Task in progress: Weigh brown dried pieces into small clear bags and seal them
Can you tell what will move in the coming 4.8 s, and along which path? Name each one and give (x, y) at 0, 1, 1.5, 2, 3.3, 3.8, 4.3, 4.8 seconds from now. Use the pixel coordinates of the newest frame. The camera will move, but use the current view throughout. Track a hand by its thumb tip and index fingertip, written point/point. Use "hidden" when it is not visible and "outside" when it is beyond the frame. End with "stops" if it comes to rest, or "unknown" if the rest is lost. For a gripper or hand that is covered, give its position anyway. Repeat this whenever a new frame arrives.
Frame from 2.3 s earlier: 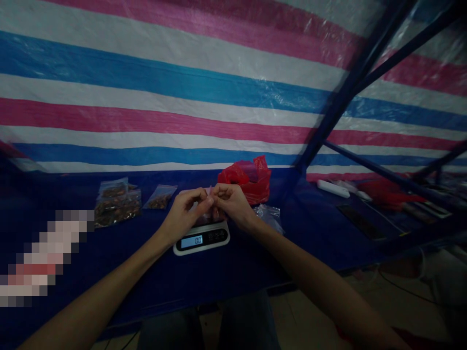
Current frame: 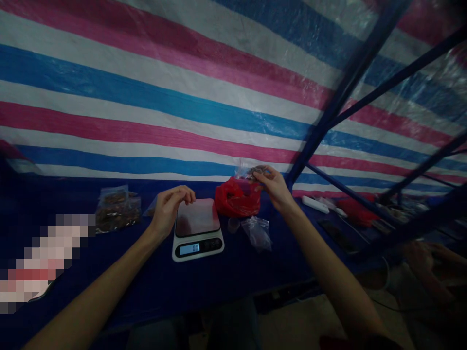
small clear zip bag: (250, 173) (247, 182) (244, 188) (243, 184) (252, 227) hidden hidden hidden
small clear zip bag: (151, 207) (151, 207) (151, 207) (151, 207) (162, 205) (204, 189) (205, 211) (209, 214)
left hand: (187, 193)/(188, 205) (191, 198)/(192, 203) (190, 197)/(191, 203) (189, 197)/(191, 202) (161, 215)/(162, 206) (195, 181)/(193, 198) (202, 201)/(197, 211) (212, 215)/(205, 221)
right hand: (253, 174)/(254, 171) (245, 185)/(246, 186) (243, 186)/(243, 189) (244, 183)/(241, 187) (259, 246)/(250, 224) (225, 194)/(219, 186) (206, 197)/(212, 204) (206, 207)/(211, 212)

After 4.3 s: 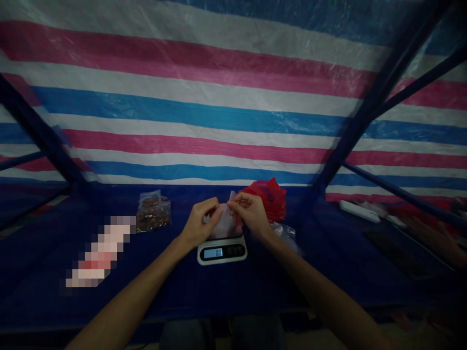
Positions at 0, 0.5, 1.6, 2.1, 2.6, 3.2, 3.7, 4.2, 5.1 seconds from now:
small clear zip bag: (225, 218) (229, 222) (228, 220) (226, 207) (259, 179) (269, 189) (263, 190) (263, 191) (284, 174)
left hand: (222, 208)/(217, 218) (233, 222)/(226, 228) (224, 212)/(220, 221) (216, 200)/(214, 211) (211, 198)/(211, 212) (249, 190)/(248, 191) (238, 184)/(240, 188) (239, 186)/(241, 187) (232, 198)/(231, 191)
right hand: (225, 204)/(232, 210) (226, 214)/(231, 219) (229, 210)/(234, 217) (237, 197)/(234, 194) (267, 180)/(261, 180) (274, 187)/(275, 186) (267, 196)/(264, 193) (266, 195)/(261, 193) (296, 170)/(289, 167)

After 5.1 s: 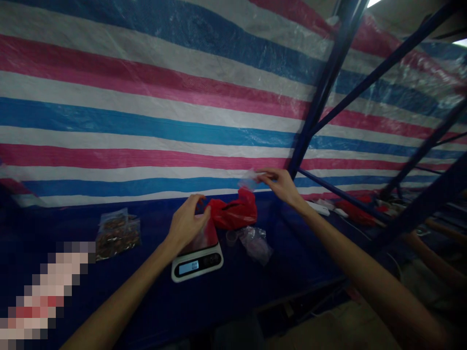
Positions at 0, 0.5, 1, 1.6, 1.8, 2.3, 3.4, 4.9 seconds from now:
small clear zip bag: (250, 180) (255, 244) (255, 244) hidden hidden hidden hidden hidden
small clear zip bag: hidden (113, 225) (112, 216) (191, 211) (197, 227) (197, 234) (195, 220) (238, 196)
left hand: (207, 207)/(206, 200) (136, 234)/(139, 219) (123, 201)/(124, 205) (180, 200)/(188, 199) (195, 218)/(194, 229) (202, 224)/(195, 238) (178, 217)/(176, 230) (216, 192)/(215, 196)
right hand: (260, 176)/(255, 173) (286, 249)/(268, 240) (273, 248)/(262, 253) (198, 214)/(204, 217) (196, 223)/(203, 225) (187, 237)/(199, 237) (206, 208)/(202, 219) (241, 198)/(239, 201)

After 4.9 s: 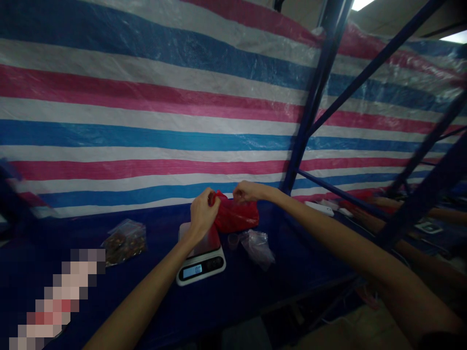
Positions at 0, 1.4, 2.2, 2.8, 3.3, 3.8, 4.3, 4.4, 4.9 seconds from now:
small clear zip bag: (238, 200) (256, 245) hidden hidden hidden hidden hidden hidden hidden
small clear zip bag: hidden (125, 231) (192, 209) (198, 231) (198, 233) (198, 238) (198, 232) stops
left hand: (216, 197)/(216, 201) (157, 240)/(157, 231) (183, 201)/(179, 187) (198, 221)/(196, 235) (199, 226)/(200, 237) (197, 226)/(197, 231) (192, 225)/(188, 233) (193, 225)/(191, 230) (194, 227)/(196, 228)
right hand: (241, 202)/(239, 204) (272, 244)/(253, 235) (209, 219)/(206, 213) (195, 221)/(199, 226) (196, 220)/(202, 227) (198, 224)/(196, 229) (200, 223)/(204, 226) (200, 223)/(204, 225) (203, 222)/(203, 219)

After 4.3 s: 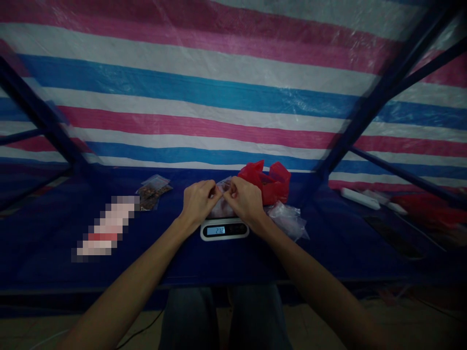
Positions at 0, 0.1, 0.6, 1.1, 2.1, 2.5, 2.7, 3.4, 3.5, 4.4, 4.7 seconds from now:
small clear zip bag: (223, 196) (225, 195) (224, 195) (216, 181) (290, 164) (273, 175) (268, 175) stops
left hand: (217, 188)/(213, 195) (219, 188)/(216, 193) (220, 190)/(221, 192) (210, 174)/(208, 183) (216, 177)/(220, 187) (213, 176)/(218, 183) (212, 175)/(217, 182) (210, 173)/(217, 180) stops
right hand: (226, 188)/(230, 192) (226, 188)/(230, 190) (229, 188)/(230, 185) (227, 178)/(225, 177) (300, 165)/(302, 161) (274, 176)/(270, 175) (274, 175)/(269, 176) (272, 174)/(270, 177) (271, 171)/(269, 175) (266, 173)/(266, 178) (269, 178)/(260, 177)

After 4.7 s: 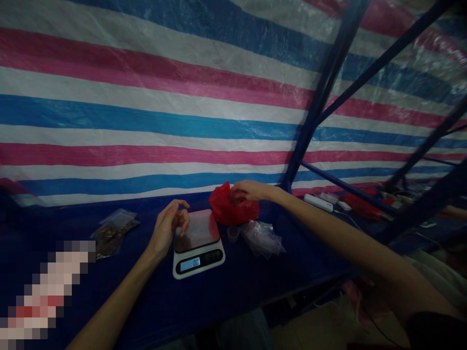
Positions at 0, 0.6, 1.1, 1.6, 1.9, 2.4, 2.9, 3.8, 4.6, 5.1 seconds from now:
small clear zip bag: (239, 197) (237, 196) (237, 197) (242, 193) (253, 196) (258, 232) (262, 243) hidden hidden hidden
small clear zip bag: hidden hidden hidden hidden hidden (114, 224) (118, 220) (187, 221) (195, 226) (197, 221)
left hand: (179, 203)/(187, 207) (179, 203)/(187, 207) (178, 203)/(186, 206) (180, 204)/(188, 208) (178, 203)/(182, 212) (117, 216)/(126, 211) (129, 212)/(127, 216) (189, 206)/(184, 205) (199, 219)/(197, 227) (191, 217)/(190, 224)
right hand: (239, 198)/(231, 197) (238, 194)/(237, 198) (239, 191)/(236, 196) (248, 185)/(242, 187) (265, 202)/(252, 198) (268, 261)/(252, 240) (285, 256)/(280, 248) (190, 220)/(193, 223) (194, 220)/(199, 224) (204, 213)/(210, 217)

